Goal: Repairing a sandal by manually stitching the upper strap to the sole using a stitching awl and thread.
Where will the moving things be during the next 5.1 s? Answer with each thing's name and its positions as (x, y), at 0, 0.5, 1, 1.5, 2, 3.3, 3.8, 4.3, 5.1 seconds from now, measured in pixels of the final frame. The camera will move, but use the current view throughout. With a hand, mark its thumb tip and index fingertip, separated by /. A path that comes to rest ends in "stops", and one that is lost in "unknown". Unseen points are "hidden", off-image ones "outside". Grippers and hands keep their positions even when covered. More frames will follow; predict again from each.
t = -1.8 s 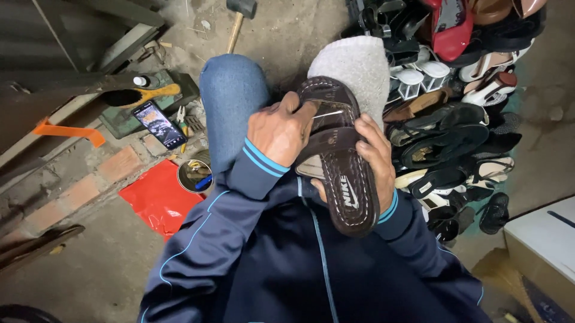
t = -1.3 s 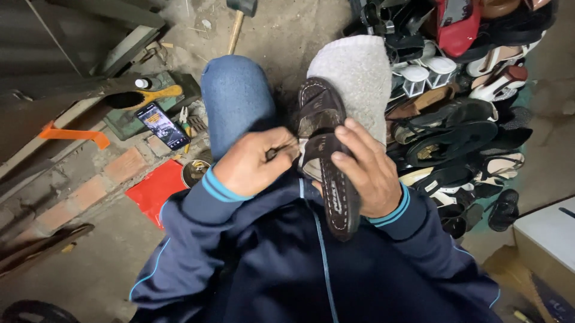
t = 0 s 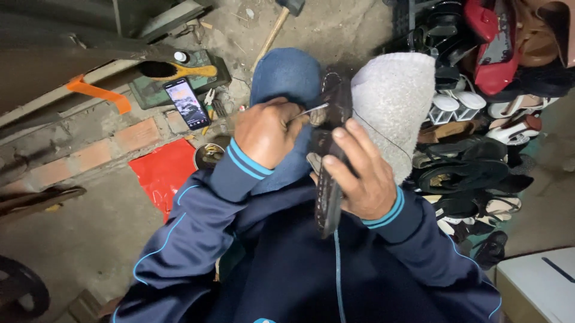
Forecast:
dark brown Nike sandal: (331, 154) (345, 166) (333, 167) (333, 167) (333, 167) (352, 172) (378, 163) (393, 163) (411, 160)
stitching awl: (298, 115) (232, 161) (144, 152) (295, 157) (301, 162) (325, 170) (342, 158) (286, 137) (361, 131)
black thread: (377, 133) (294, 154) (364, 141) (356, 147) (382, 134) (278, 141) stops
left hand: (304, 117)/(302, 114) (263, 165)/(254, 177) (168, 130)/(164, 127) (308, 148)/(312, 145) (320, 159)/(329, 144) (338, 166)/(349, 144) (360, 151)/(368, 130) (301, 137)/(302, 112) (357, 140)/(368, 126)
right hand: (317, 175)/(323, 157) (351, 190)/(341, 173) (359, 153)/(368, 120) (363, 150)/(371, 170) (446, 137)/(430, 153) (340, 274)/(370, 198) (373, 251)/(399, 196) (378, 172)/(395, 163) (396, 180)/(413, 172)

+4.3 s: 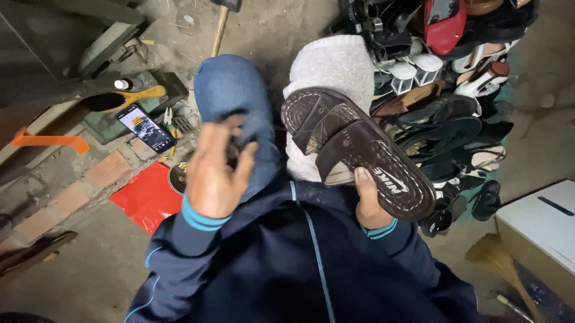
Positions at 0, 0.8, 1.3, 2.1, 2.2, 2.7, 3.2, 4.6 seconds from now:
dark brown Nike sandal: (356, 149) (368, 145) (367, 146) (364, 147) (361, 147) (318, 164) (320, 161) (315, 160)
stitching awl: (233, 151) (304, 131) (326, 129) (330, 123) (329, 122) (272, 136) hidden hidden
left hand: (250, 146)/(243, 122) (300, 141)/(310, 123) (313, 156)/(327, 135) (315, 154)/(333, 131) (314, 154)/(332, 131) (260, 147)/(283, 132) (268, 133)/(289, 119) (277, 130)/(294, 116)
right hand: (343, 161)/(358, 149) (364, 164)/(378, 153) (369, 162)/(387, 147) (367, 160)/(375, 155) (359, 171)/(372, 163) (316, 178)/(320, 136) (340, 149)/(326, 123) (337, 159)/(313, 133)

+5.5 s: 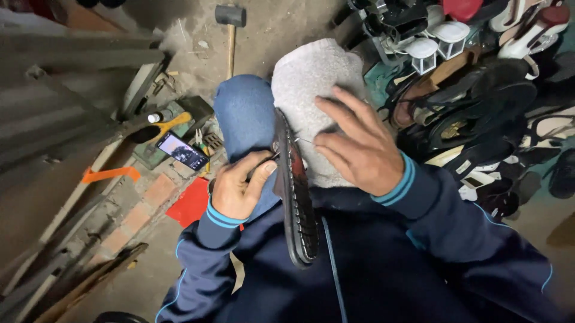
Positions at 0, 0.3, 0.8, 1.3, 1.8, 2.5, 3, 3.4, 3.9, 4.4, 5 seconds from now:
dark brown Nike sandal: (295, 187) (299, 185) (307, 181) (307, 180) (306, 183) (306, 184) (290, 188) (266, 185) (272, 209) (283, 201) (293, 194)
stitching awl: (266, 161) (268, 161) (283, 152) (285, 152) (284, 152) (283, 156) (252, 170) (228, 200) (232, 193) (247, 201) (275, 175)
black thread: (305, 141) (309, 153) (306, 141) (311, 139) hidden hidden hidden hidden (228, 172) (241, 169) (277, 172)
left hand: (271, 165)/(272, 160) (271, 164)/(273, 155) (288, 152)/(279, 157) (288, 151)/(281, 156) (293, 151)/(282, 158) (295, 158)/(281, 160) (274, 169)/(242, 185) (242, 197)/(231, 210) (249, 190)/(233, 203) (264, 188)/(247, 197) (267, 171)/(277, 167)
right hand: (315, 146)/(321, 142) (350, 164)/(341, 163) (319, 143)/(306, 132) (330, 140)/(310, 120) (324, 147)/(297, 125) (336, 145)/(301, 133) (306, 151)/(276, 136) (304, 164)/(291, 150) (240, 178)/(238, 165) (256, 160)/(262, 159) (285, 161)/(282, 127)

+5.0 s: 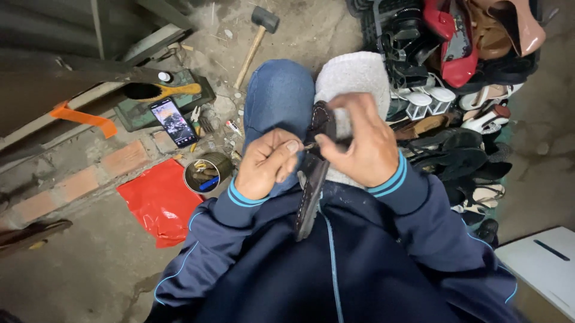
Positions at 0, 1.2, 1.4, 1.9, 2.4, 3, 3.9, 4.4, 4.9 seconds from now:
dark brown Nike sandal: (314, 170) (328, 168) (329, 167) (334, 166) (329, 166) (329, 166) (329, 166) (334, 163) (337, 162)
stitching awl: (300, 150) (305, 153) (309, 152) (319, 144) (318, 146) (234, 165) (295, 156) (313, 169) (317, 170)
black thread: (305, 146) (278, 133) (275, 132) (275, 133) (274, 132) (366, 144) (274, 131) stops
left hand: (294, 144)/(304, 143) (300, 147)/(305, 153) (302, 141)/(317, 132) (315, 140)/(320, 137) (317, 141)/(319, 138) (258, 167)/(244, 181) (302, 152)/(301, 125) (316, 163)/(327, 147) (323, 163)/(333, 148)
right hand: (319, 136)/(329, 104) (340, 137)/(348, 120) (341, 136)/(349, 119) (345, 131)/(349, 117) (358, 138)/(350, 127) (418, 164)/(406, 161) (340, 241)/(347, 156) (332, 253)/(356, 173) (336, 242)/(360, 208)

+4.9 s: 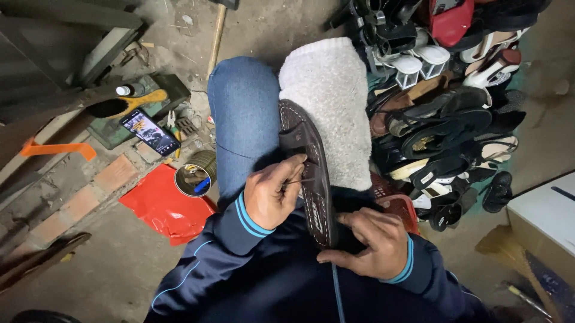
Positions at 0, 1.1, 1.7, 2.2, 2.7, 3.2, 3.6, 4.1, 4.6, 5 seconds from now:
dark brown Nike sandal: (311, 170) (348, 139) (350, 141) (349, 142) (320, 168) (314, 171) (317, 167) (317, 166) (312, 168) (313, 168)
stitching awl: (289, 183) (257, 172) (319, 128) (323, 126) (296, 140) hidden hidden hidden hidden hidden
left hand: (295, 174)/(303, 157) (271, 167)/(277, 154) (309, 156)/(321, 135) (309, 154)/(325, 133) (286, 162)/(303, 137) (270, 142)/(294, 127) (274, 136)/(299, 125) (293, 137)/(312, 121) (281, 136)/(298, 123) (287, 135)/(302, 120)
right hand: (316, 260)/(337, 220) (393, 151)/(379, 155) (396, 154)/(394, 146) (385, 163)/(392, 152) (322, 184)/(330, 152) (335, 172)/(323, 141) (345, 163)/(328, 135) (346, 163)/(330, 136) (348, 168)/(330, 136) (340, 179)/(327, 140)

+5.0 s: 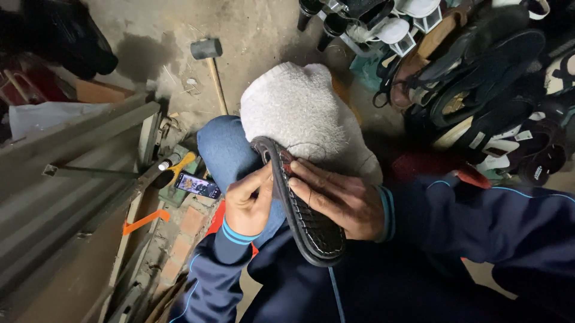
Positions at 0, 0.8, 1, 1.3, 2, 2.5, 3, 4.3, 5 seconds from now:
dark brown Nike sandal: (299, 203) (285, 221) (288, 222) (295, 219) (296, 220) (298, 209) (292, 210) (288, 209) (320, 180)
stitching awl: hidden (260, 199) (264, 200) (270, 194) (267, 199) (272, 196) (270, 194) (247, 214) (262, 219)
black thread: (307, 150) (287, 178) (297, 192) (292, 197) (291, 180) (291, 176) (286, 182) (280, 186) (219, 217)
left hand: (271, 176)/(278, 159) (261, 208)/(262, 195) (262, 205)/(264, 200) (271, 194)/(274, 196) (272, 202)/(280, 188) (287, 202)/(280, 193) (285, 196)/(282, 193) (250, 221)/(250, 198) (276, 221)/(258, 203)
right hand: (312, 217)/(288, 184) (293, 176)/(298, 177) (321, 202)/(316, 201) (313, 201)/(304, 201) (300, 179)/(284, 175) (315, 176)/(295, 174) (300, 184)/(292, 185) (317, 189)/(310, 181) (356, 189)/(330, 166)

